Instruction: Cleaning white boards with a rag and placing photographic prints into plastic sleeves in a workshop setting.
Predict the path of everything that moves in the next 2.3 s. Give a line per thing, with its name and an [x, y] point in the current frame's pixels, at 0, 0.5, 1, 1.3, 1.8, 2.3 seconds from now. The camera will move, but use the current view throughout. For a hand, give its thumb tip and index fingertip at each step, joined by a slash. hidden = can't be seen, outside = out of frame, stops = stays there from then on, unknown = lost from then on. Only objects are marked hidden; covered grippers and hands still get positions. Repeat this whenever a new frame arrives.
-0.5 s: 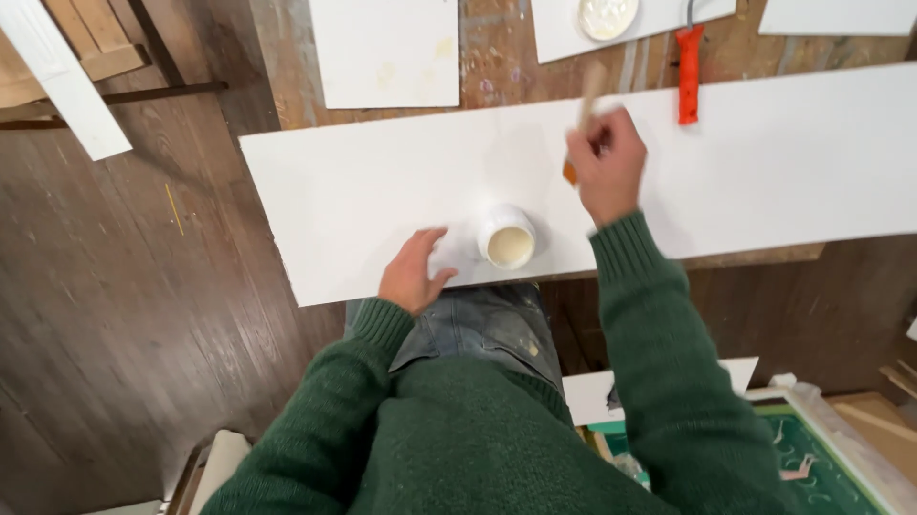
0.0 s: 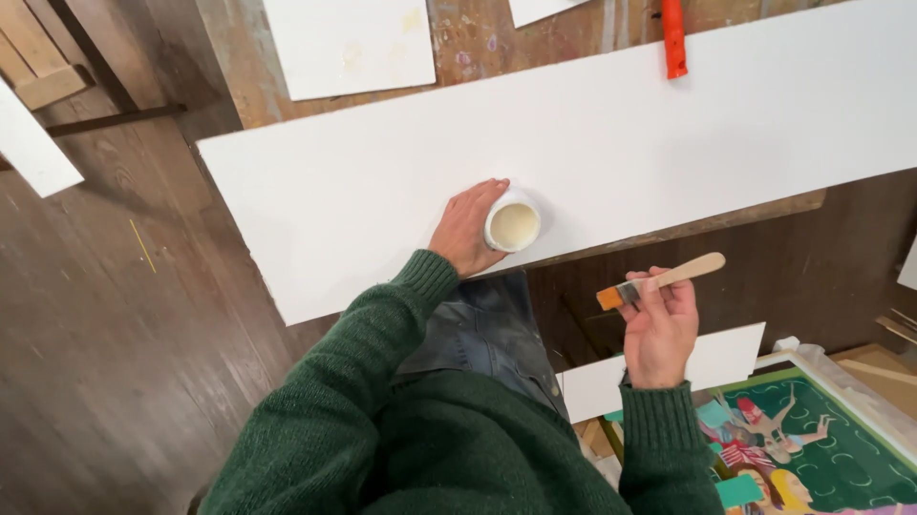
white jar of cream paint: [512, 223] [393, 225] [333, 243] [324, 250] stops
wooden-handled paintbrush: [659, 282] [532, 264] [362, 285] [338, 277] [323, 262] [323, 269]
left hand: [515, 250]/[505, 180] [413, 250]/[366, 191] [366, 266]/[299, 212] [324, 287]/[249, 224] [267, 398]/[235, 373] [329, 308]/[262, 254]
right hand: [652, 281]/[657, 271] [517, 263]/[519, 252] [368, 289]/[365, 273] [353, 284]/[351, 264] [331, 275]/[327, 257] [328, 276]/[330, 266]

